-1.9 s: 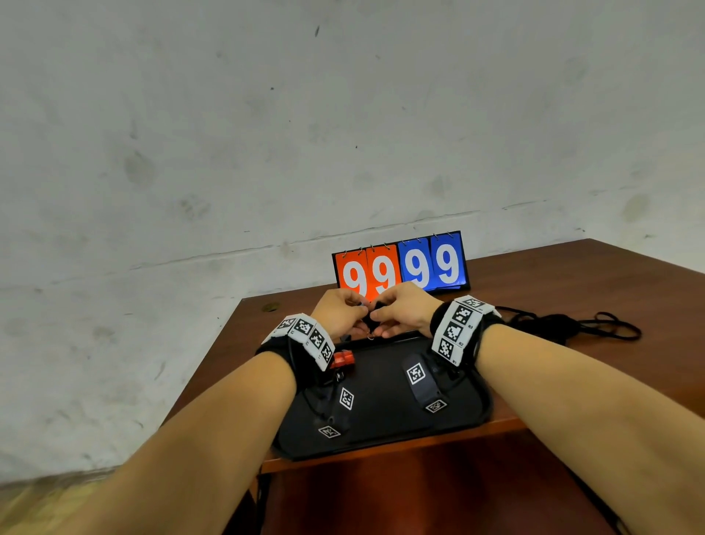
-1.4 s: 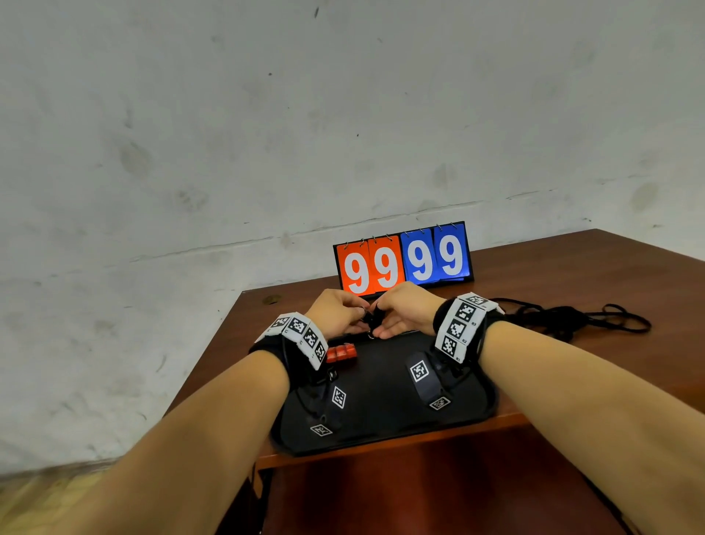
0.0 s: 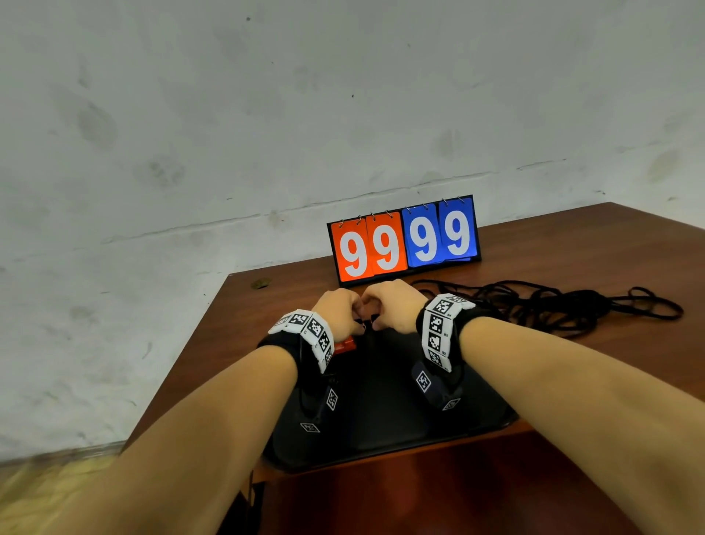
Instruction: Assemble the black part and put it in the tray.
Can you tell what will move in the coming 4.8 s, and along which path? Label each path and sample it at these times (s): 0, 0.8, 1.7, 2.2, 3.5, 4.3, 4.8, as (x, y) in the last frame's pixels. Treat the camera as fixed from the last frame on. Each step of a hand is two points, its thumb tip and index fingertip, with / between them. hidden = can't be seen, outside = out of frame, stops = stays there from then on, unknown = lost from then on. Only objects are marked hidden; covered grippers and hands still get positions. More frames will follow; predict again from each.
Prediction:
black binder clip: (367, 323) (371, 333) (363, 335) (371, 339) stops
black binder clip: hidden hidden hidden hidden (385, 307) (382, 315) (402, 324)
left hand: (363, 331)/(361, 317) (362, 345)/(364, 328) (359, 346)/(356, 330) (346, 315)/(352, 314) (382, 311)/(376, 298) (385, 321)/(380, 310) (355, 335)/(361, 321)
right hand: (373, 329)/(364, 303) (379, 345)/(369, 321) (367, 345)/(364, 325) (369, 310)/(367, 306) (389, 296)/(387, 292) (385, 308)/(382, 306) (405, 324)/(400, 317)

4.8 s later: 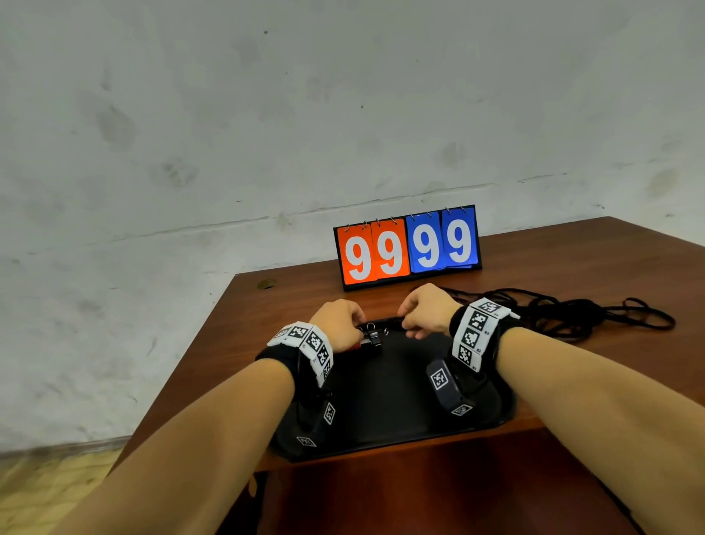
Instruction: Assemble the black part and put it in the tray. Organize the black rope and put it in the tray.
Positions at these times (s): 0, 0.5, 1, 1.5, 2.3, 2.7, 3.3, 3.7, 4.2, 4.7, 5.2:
black binder clip: (403, 325) (392, 330) (383, 334) (377, 335) (377, 336) (377, 335) (379, 337) (391, 342) hidden hidden hidden
left hand: (358, 334)/(364, 321) (351, 339)/(344, 331) (335, 355)/(334, 330) (329, 355)/(328, 337) (327, 354)/(328, 336) (327, 354)/(328, 336) (334, 335)/(334, 323) (398, 297)/(405, 288) (482, 310)/(489, 306) (483, 320)/(487, 318) (489, 325)/(493, 323)
right hand: (406, 325)/(402, 318) (394, 340)/(397, 326) (385, 348)/(384, 328) (377, 347)/(371, 327) (379, 348)/(371, 327) (378, 349)/(372, 328) (383, 336)/(379, 315) (463, 317)/(451, 297) (556, 315)/(534, 300) (527, 358)/(495, 342) (522, 343)/(516, 343)

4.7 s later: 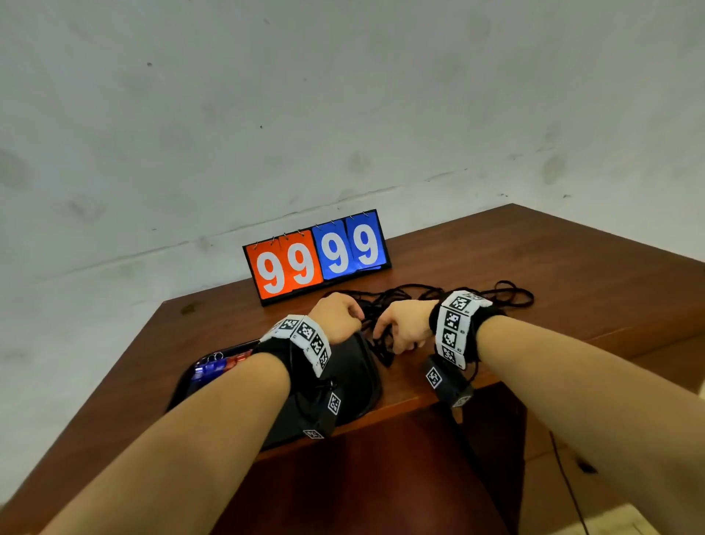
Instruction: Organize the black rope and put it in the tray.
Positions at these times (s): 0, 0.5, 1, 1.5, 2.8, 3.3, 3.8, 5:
black rope: hidden hidden (390, 342) (393, 279) (384, 271) (352, 250) (320, 264) (371, 276)
left hand: (359, 321)/(365, 318) (363, 325)/(368, 322) (359, 331)/(364, 329) (369, 301)/(375, 297) (382, 264)/(378, 266) (303, 237)/(310, 238) (222, 249)/(229, 249) (349, 270)/(354, 277)
right hand: (398, 350)/(376, 339) (397, 337)/(392, 338) (401, 351)/(393, 343) (390, 263)/(391, 265) (384, 274)/(381, 263) (398, 275)/(390, 276) (408, 282)/(401, 286) (378, 274)/(362, 272)

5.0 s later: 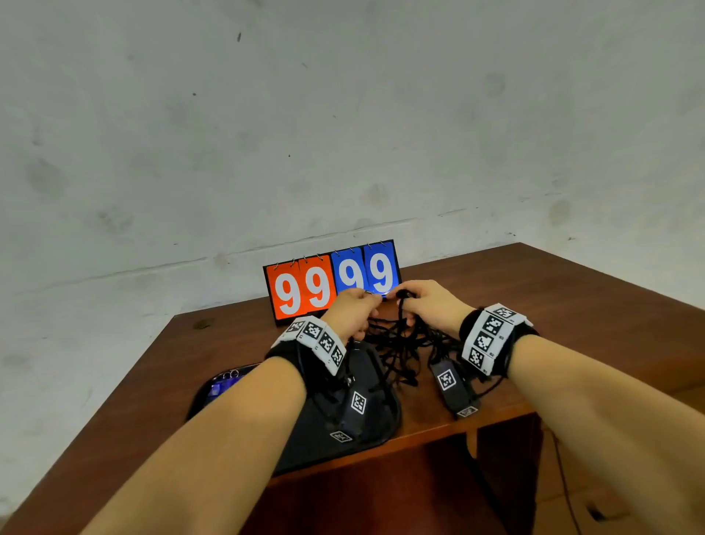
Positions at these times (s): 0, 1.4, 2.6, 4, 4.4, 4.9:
black rope: (397, 303) (393, 322) (250, 405) (262, 446) (266, 443) (287, 414)
left hand: (376, 296)/(378, 303) (359, 301)/(364, 297) (157, 373)/(149, 400) (175, 428)/(180, 430) (175, 430)/(176, 423) (238, 368)/(246, 371)
right hand: (403, 302)/(387, 299) (424, 300)/(409, 303) (395, 349)/(394, 350) (389, 370)/(391, 375) (396, 375)/(396, 376) (442, 348)/(440, 352)

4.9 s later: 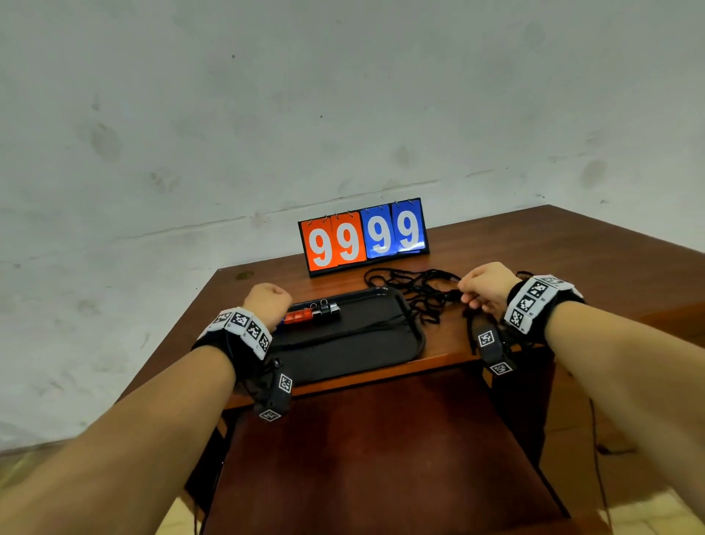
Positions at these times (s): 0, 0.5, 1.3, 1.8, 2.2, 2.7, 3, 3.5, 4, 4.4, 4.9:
black rope: (449, 295) (476, 290) (492, 258) (494, 258) (475, 242) (440, 222) (439, 228) (444, 242) (472, 247) (457, 241) (442, 233)
left hand: (284, 298)/(291, 302) (407, 280)/(407, 287) (476, 319)/(467, 296) (462, 300)/(461, 292) (466, 244)/(473, 245) (437, 215)/(449, 221) (416, 217)/(429, 221) (417, 244)/(415, 245) (460, 241)/(457, 248) (465, 245)/(463, 249) (414, 216)/(421, 212)
right hand: (464, 288)/(462, 291) (485, 296)/(483, 294) (504, 256)/(501, 252) (508, 254)/(506, 249) (479, 227)/(473, 226) (453, 254)/(452, 252) (480, 237)/(477, 242) (496, 237)/(489, 238) (485, 236)/(468, 232) (461, 230)/(447, 229) (453, 246)/(457, 250)

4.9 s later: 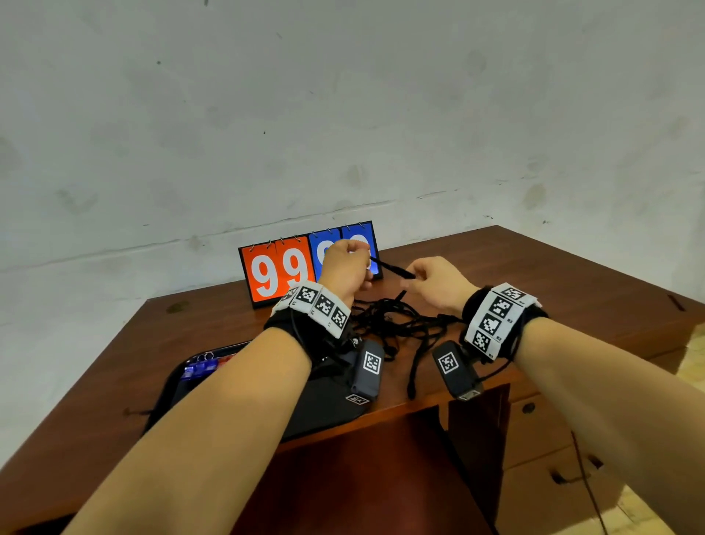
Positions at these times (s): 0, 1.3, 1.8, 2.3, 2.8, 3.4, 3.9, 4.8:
black rope: (390, 268) (291, 310) (256, 345) (257, 381) (257, 391) (260, 392) (259, 389) (266, 387)
left hand: (359, 250)/(367, 245) (191, 320)/(196, 306) (143, 376)/(142, 370) (140, 405)/(143, 403) (142, 419)/(149, 412) (158, 418)/(153, 407) (155, 413)/(145, 417) (210, 406)/(214, 391)
right hand: (402, 282)/(406, 285) (383, 298)/(375, 303) (353, 322)/(354, 326) (358, 348)/(359, 351) (359, 361)/(359, 361) (357, 369)/(352, 348) (358, 357)/(358, 357) (323, 383)/(318, 365)

